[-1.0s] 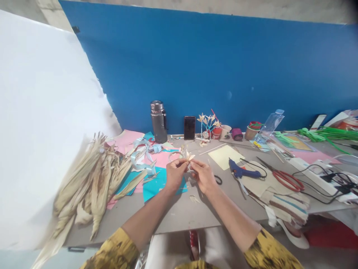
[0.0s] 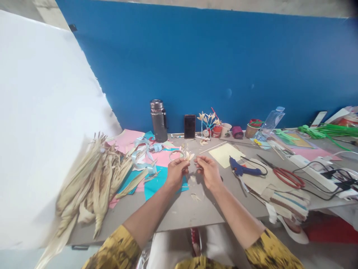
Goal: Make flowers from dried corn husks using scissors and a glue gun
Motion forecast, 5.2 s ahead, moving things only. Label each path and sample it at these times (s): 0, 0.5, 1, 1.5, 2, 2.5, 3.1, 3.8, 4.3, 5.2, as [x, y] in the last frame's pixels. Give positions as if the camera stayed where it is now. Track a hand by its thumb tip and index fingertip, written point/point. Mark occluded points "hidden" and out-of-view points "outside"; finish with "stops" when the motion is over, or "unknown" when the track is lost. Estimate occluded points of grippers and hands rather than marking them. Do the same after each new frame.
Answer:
right hand: [196, 158]/[197, 158] [190, 157]/[191, 149] [192, 158]/[193, 151] [195, 156]/[195, 156] [189, 161]/[190, 163] [191, 160]/[191, 163] stops

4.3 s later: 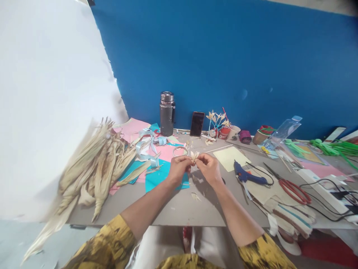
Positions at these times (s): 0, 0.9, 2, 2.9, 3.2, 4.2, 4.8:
small corn husk flower: [194, 157] [195, 157] [193, 155] [198, 157] [197, 157] [189, 151] [189, 150]
left hand: [193, 163]/[193, 164] [195, 161]/[196, 165] [196, 159]/[194, 165] [196, 161]/[198, 164] [193, 160]/[195, 164] [189, 155]/[190, 155] [190, 156]/[189, 158]
right hand: [196, 161]/[196, 163] [197, 159]/[197, 162] [195, 159]/[195, 161] [197, 161]/[199, 160] [196, 162]/[197, 160] [200, 155]/[197, 156] [198, 157]/[198, 159]

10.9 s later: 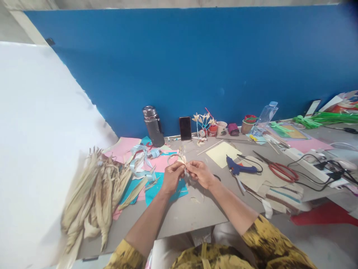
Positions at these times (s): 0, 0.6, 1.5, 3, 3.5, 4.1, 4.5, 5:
small corn husk flower: [183, 161] [183, 160] [174, 160] stops
small corn husk petal: hidden hidden [198, 166] [198, 166] [198, 166] [198, 166] [194, 155] [185, 163]
left hand: [186, 166]/[185, 171] [186, 166]/[184, 167] [177, 162]/[174, 165] [180, 164]/[177, 166] [180, 164]/[177, 166] [181, 165]/[178, 166] [182, 165]/[179, 167] [177, 164]/[173, 165]
right hand: [187, 166]/[188, 170] [187, 164]/[187, 169] [208, 191]/[205, 196] [199, 160]/[197, 161] [198, 158]/[198, 159] [201, 162]/[198, 162] [194, 155]/[193, 156] [190, 167]/[189, 170]

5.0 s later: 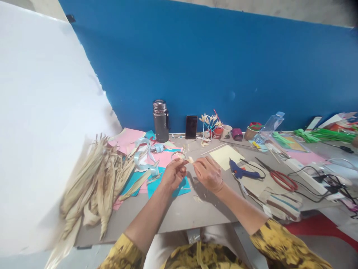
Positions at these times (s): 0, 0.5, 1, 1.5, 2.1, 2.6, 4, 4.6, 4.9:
small corn husk flower: [180, 158] [181, 159] [183, 157] [190, 159] [191, 160] stops
left hand: [184, 160]/[179, 161] [189, 163]/[184, 164] [190, 162]/[187, 164] [195, 164]/[192, 164] stops

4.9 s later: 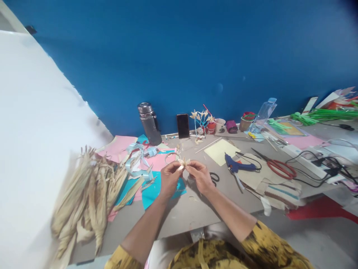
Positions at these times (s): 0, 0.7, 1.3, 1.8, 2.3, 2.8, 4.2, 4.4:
small corn husk flower: [183, 163] [181, 163] [179, 160] [179, 162] [181, 164] [176, 160] [190, 171] [183, 166]
left hand: [184, 168]/[183, 168] [178, 167]/[179, 167] [178, 163]/[179, 167] [180, 164]/[180, 169] [179, 167]/[180, 168] [179, 163]/[178, 167] [188, 173]/[188, 174] [187, 170]/[184, 174]
right hand: [186, 167]/[187, 168] [183, 172]/[179, 166] [182, 173]/[179, 164] [185, 172]/[181, 166] [186, 171]/[182, 168] [186, 167]/[184, 168] [194, 175]/[192, 176] [192, 173]/[191, 175]

